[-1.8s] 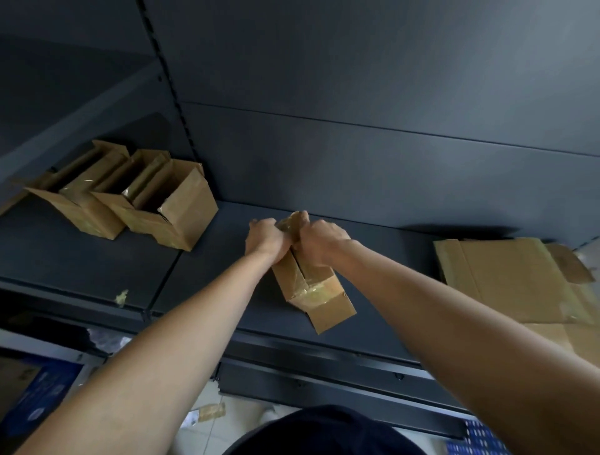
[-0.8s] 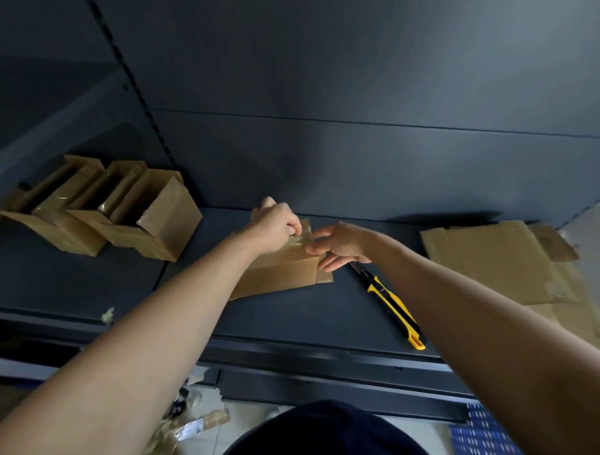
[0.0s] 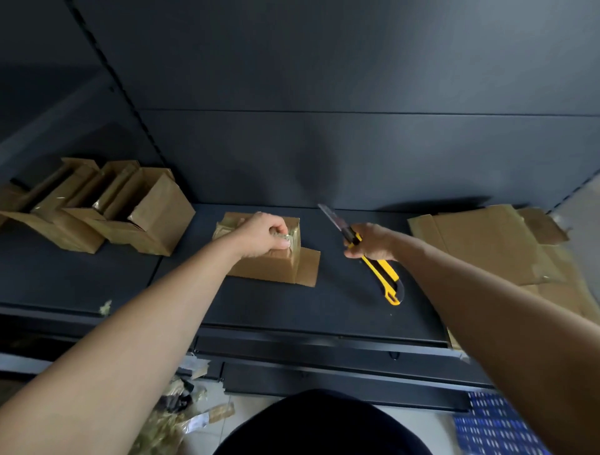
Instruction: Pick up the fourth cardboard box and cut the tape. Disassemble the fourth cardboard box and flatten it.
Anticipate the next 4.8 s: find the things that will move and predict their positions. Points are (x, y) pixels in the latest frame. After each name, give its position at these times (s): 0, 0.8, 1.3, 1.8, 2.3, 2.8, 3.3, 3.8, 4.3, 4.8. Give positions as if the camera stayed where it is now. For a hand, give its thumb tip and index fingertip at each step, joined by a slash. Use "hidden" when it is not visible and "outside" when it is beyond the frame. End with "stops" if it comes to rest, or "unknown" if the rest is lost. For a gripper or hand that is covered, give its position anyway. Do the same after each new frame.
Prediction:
small taped brown cardboard box: (265, 251) (269, 252) (268, 236) (266, 239) (264, 249) (261, 254) (266, 236) (274, 217) (292, 221) (303, 211)
yellow and black utility knife: (370, 262) (322, 249) (348, 248) (348, 245) (353, 261) (358, 280) stops
left hand: (289, 243)/(287, 239) (272, 254)/(274, 253) (265, 224)/(272, 214) (274, 222)/(279, 199) (267, 217)/(267, 215) (272, 219)/(262, 212) (244, 193)/(245, 200) (251, 190)/(258, 165) (268, 221)/(273, 179) (295, 205)/(303, 173)
right hand: (345, 255)/(347, 247) (302, 245)/(319, 250) (314, 233)/(324, 252) (314, 243)/(330, 249) (328, 229)/(334, 236) (334, 259)/(346, 250) (268, 179)/(290, 201) (302, 193)/(306, 184) (305, 198)/(325, 177) (340, 160)/(328, 171)

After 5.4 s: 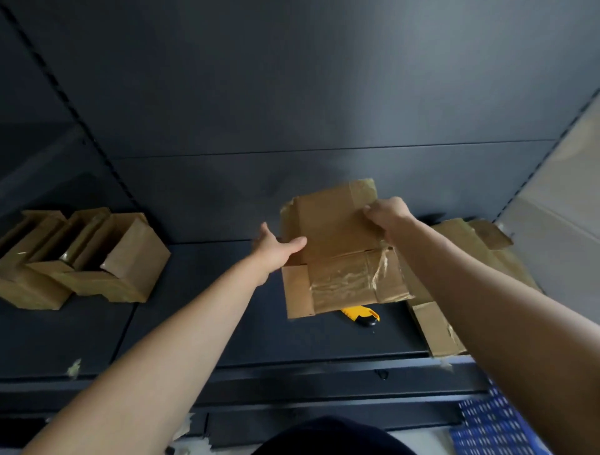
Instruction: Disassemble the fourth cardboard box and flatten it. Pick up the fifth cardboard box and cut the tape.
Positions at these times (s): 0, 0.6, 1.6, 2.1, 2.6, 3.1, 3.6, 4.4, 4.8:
small taped brown cardboard box: (339, 250) (429, 274) (393, 275) stops
yellow and black utility knife: (354, 311) (354, 311) (354, 311) (354, 311) (354, 311) (354, 311) (342, 306) (329, 236) (324, 221)
small taped brown cardboard box: (124, 257) (124, 257) (140, 253) (154, 251) (269, 230) (277, 279) (270, 286) (275, 274) (279, 275)
left hand: (305, 239)/(265, 224) (376, 269)/(364, 265) (115, 262)/(111, 245) (119, 265)/(129, 254) (217, 250)/(221, 240) (298, 271)/(255, 251) (261, 310)/(246, 261) (248, 295)/(249, 239) (247, 293)/(254, 246)
right hand: (364, 206)/(366, 209) (435, 231)/(431, 227) (192, 234)/(185, 212) (175, 242)/(184, 223) (257, 209)/(291, 201) (290, 238)/(291, 242) (322, 296)/(325, 275) (282, 250)/(290, 255) (281, 248)/(284, 251)

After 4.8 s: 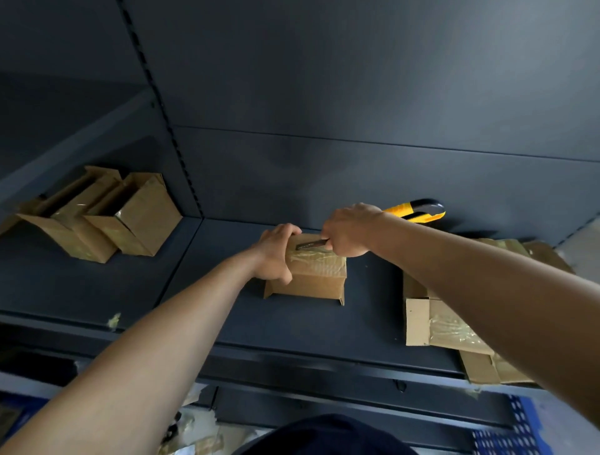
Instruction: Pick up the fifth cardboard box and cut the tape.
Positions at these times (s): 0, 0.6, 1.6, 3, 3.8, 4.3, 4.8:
yellow and black utility knife: (384, 218) (433, 206) (340, 240) (338, 214) (377, 243) (358, 280) (350, 285)
small taped brown cardboard box: (311, 267) (305, 271) (283, 261) (278, 263) (281, 263) (295, 265) (301, 263)
left hand: (287, 279)/(299, 233) (273, 276)/(300, 240) (293, 276)/(283, 219) (278, 281)/(280, 223) (275, 284)/(286, 231) (273, 285)/(306, 239) (296, 268)/(303, 244)
right hand: (330, 239)/(330, 243) (367, 240)/(385, 241) (317, 243)/(329, 253) (298, 238)/(297, 239) (331, 250)/(331, 251) (338, 236)/(334, 247) (333, 237)/(329, 253)

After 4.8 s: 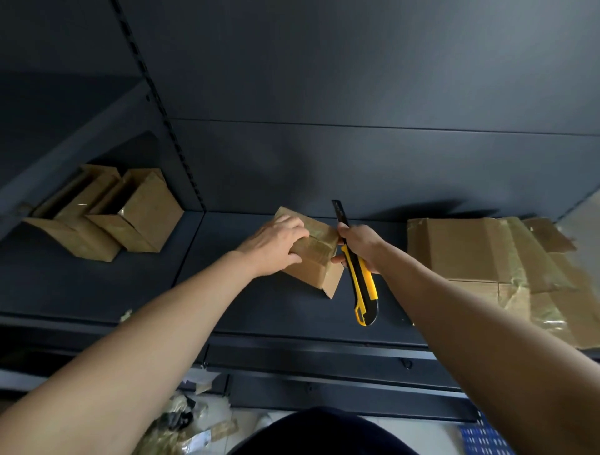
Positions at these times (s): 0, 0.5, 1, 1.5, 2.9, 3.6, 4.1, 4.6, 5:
yellow and black utility knife: (357, 270) (356, 277) (357, 278) (380, 269) (389, 261) (400, 282) (365, 263) (383, 274) (412, 272)
small taped brown cardboard box: (307, 251) (311, 254) (311, 256) (311, 255) (313, 266) (307, 255) (306, 250) (303, 246) (296, 246)
left hand: (303, 256)/(308, 233) (306, 270)/(313, 243) (302, 277)/(310, 252) (319, 261)/(319, 253) (315, 262)/(319, 258) (310, 250)/(311, 251) (310, 247)/(311, 246) (311, 240)/(311, 241) (308, 236)/(314, 241)
right hand: (338, 224)/(334, 240) (336, 233)/(332, 243) (333, 233)/(337, 245) (357, 247)/(364, 263) (344, 258)/(362, 268) (359, 249)/(370, 270) (343, 249)/(351, 265) (341, 254)/(357, 271) (371, 236)/(381, 269)

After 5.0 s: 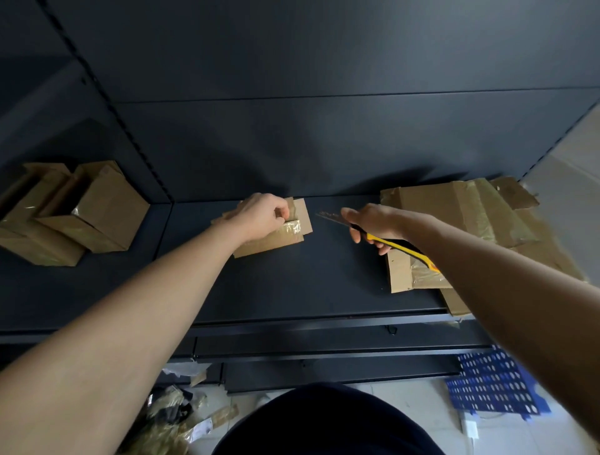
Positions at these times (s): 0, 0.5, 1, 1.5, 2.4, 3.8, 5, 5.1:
yellow and black utility knife: (386, 241) (332, 255) (325, 256) (314, 254) (318, 222) (358, 240) (343, 238) (334, 235)
small taped brown cardboard box: (268, 228) (268, 237) (262, 229) (253, 214) (258, 208) (274, 227) (270, 231) (266, 239)
left hand: (280, 216)/(287, 221) (286, 228)/(284, 215) (269, 225)/(281, 212) (257, 231)/(277, 215) (253, 180)/(237, 185) (266, 197)/(274, 196) (269, 212)/(233, 213) (264, 217)/(245, 206)
right hand: (343, 210)/(356, 242) (297, 234)/(302, 237) (298, 236)/(297, 237) (289, 234)/(289, 233) (287, 178)/(292, 203) (318, 219)/(322, 233) (312, 213)/(315, 220) (302, 207)/(304, 217)

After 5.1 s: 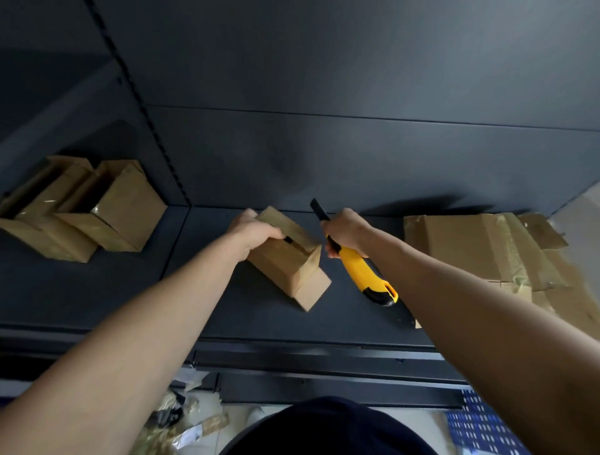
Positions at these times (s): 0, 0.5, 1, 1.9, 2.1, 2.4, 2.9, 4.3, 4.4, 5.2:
yellow and black utility knife: (355, 260) (345, 259) (339, 262) (355, 246) (348, 251) (344, 257) (338, 270) (365, 261) (339, 245) (360, 265)
small taped brown cardboard box: (284, 256) (271, 261) (275, 265) (273, 264) (273, 265) (276, 268) (280, 269) (269, 242) (269, 243) (264, 249)
left hand: (285, 233)/(266, 219) (245, 224)/(258, 228) (291, 232)/(258, 219) (276, 250)/(280, 244) (275, 255)/(280, 250) (276, 258)/(281, 255) (276, 260)/(279, 260) (264, 208)/(269, 210) (273, 224)/(271, 213) (258, 231)/(264, 224)
right hand: (324, 227)/(326, 238) (319, 232)/(315, 241) (310, 225)/(314, 243) (323, 243)/(343, 253) (314, 249)/(338, 257) (310, 255)/(334, 261) (310, 262)/(331, 273) (327, 232)/(328, 255) (322, 236)/(327, 257) (321, 228)/(333, 244)

